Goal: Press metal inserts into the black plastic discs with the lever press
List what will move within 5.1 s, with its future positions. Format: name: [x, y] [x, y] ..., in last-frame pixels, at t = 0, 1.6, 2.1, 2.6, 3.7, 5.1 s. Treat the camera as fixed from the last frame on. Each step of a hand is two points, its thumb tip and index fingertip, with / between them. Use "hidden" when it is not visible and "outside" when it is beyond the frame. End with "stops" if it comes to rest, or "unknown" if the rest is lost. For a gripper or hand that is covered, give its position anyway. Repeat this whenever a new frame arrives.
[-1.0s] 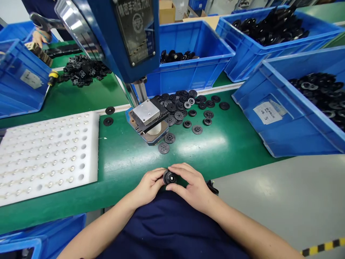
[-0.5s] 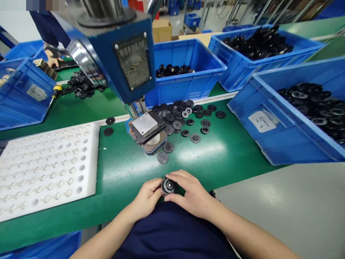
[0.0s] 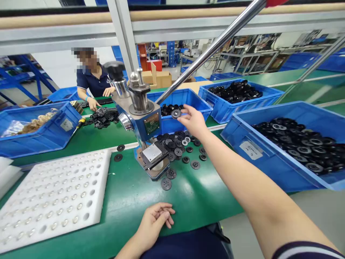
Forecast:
flat black plastic disc: [171, 173] [177, 163] [180, 161] [182, 181] [176, 190] [178, 191]
cylindrical metal insert: hidden hidden hidden [167, 209] [176, 199] [172, 193]
left hand: [170, 209]/[174, 208] [100, 157]/[98, 158] unknown
right hand: [177, 119]/[180, 110] [181, 163]/[179, 158] [181, 162]/[180, 157] [178, 177]/[178, 177] [183, 197]/[174, 189] [213, 173]/[213, 160]

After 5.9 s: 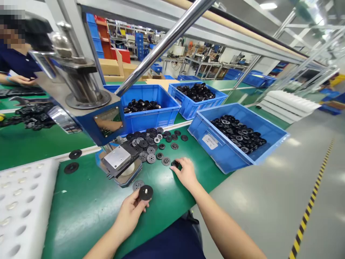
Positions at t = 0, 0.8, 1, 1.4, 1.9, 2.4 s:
flat black plastic disc: [146, 193] [147, 201] [146, 204] stops
cylindrical metal insert: [144, 194] [146, 202] hidden hidden hidden hidden
small black hub disc: [175, 165] [155, 199] [149, 205] [147, 208] stops
left hand: [151, 198]/[149, 198] [148, 202]/[151, 199] [148, 205]/[152, 197] [147, 207]/[152, 197] [147, 206]/[151, 197] [147, 204]/[151, 199]
right hand: [170, 166]/[173, 160] [151, 205]/[153, 191] [144, 214]/[147, 198] [144, 214]/[145, 200] [145, 213]/[143, 199] [146, 210]/[142, 194]

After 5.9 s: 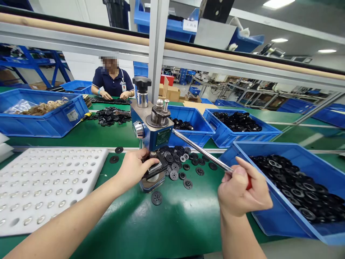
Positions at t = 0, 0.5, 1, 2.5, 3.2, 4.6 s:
press lever with red knob: hidden hidden hidden [215, 128] [198, 93] [198, 93]
flat black plastic disc: [153, 155] [152, 154] [150, 154] [147, 168] [164, 214] [168, 220]
cylindrical metal insert: [153, 153] [152, 153] [151, 152] [148, 164] hidden [164, 217]
small black hub disc: hidden hidden hidden hidden [165, 214] [171, 221]
left hand: [157, 157]/[155, 159] [158, 156]/[156, 155] [156, 157]/[155, 155] [156, 163]/[152, 166] [163, 210]/[165, 219] [165, 210]/[166, 215]

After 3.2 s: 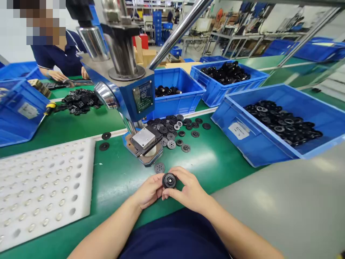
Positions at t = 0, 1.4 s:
small black hub disc: [170, 181] [177, 183]
right hand: [164, 191]/[166, 179] [174, 192]/[168, 178]

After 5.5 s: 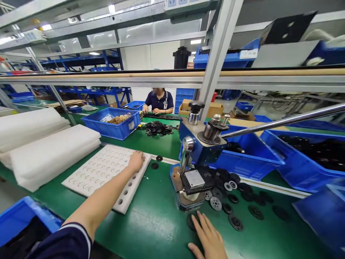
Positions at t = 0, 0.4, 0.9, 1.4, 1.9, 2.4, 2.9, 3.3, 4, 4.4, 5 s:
flat black plastic disc: [192, 222] [194, 229] [215, 229] [213, 223] [212, 225] [203, 225] [200, 228] [198, 229] [197, 229] [198, 237] [198, 237]
cylindrical metal insert: hidden hidden hidden [170, 207] [199, 237] [201, 240] [198, 230] [197, 230] [197, 230] [192, 234] [193, 235]
small black hub disc: [227, 209] [227, 209] [227, 209] [227, 209] [227, 209] [227, 209] [227, 209] [224, 229] [212, 239] [203, 242] [200, 239]
left hand: [146, 156]/[146, 154] [145, 154]/[145, 156] [145, 153]/[146, 155] [174, 190]/[166, 194] [209, 252]/[203, 241] [208, 251]/[204, 244] [206, 243]/[202, 237] [205, 246]/[199, 233] [204, 242]/[201, 236] [201, 243]/[205, 243] [198, 241]/[204, 242]
right hand: [194, 238]/[193, 215] [196, 236]/[190, 223] [214, 227]/[211, 226] [213, 223]/[209, 222] [211, 228]/[210, 220] [209, 240]/[202, 223] [220, 222]/[219, 206] [221, 228]/[219, 220] [207, 240]/[216, 233] [199, 246]/[205, 232] [195, 241]/[201, 229]

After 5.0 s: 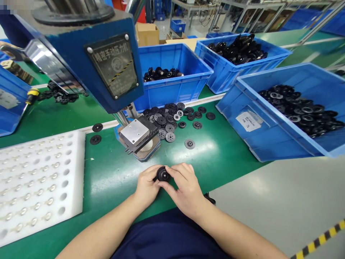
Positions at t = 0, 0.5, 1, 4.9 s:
flat black plastic disc: [162, 174] [165, 172] [168, 170] [134, 124]
cylindrical metal insert: [158, 176] [160, 175] [161, 173] [133, 120]
small black hub disc: [164, 175] [167, 172] [171, 167] hidden
left hand: [164, 174]/[169, 171] [164, 174]/[169, 174] [169, 173]/[168, 174] [138, 125]/[139, 124]
right hand: [160, 181]/[162, 169] [163, 176]/[165, 167] [186, 159]/[180, 158] unknown

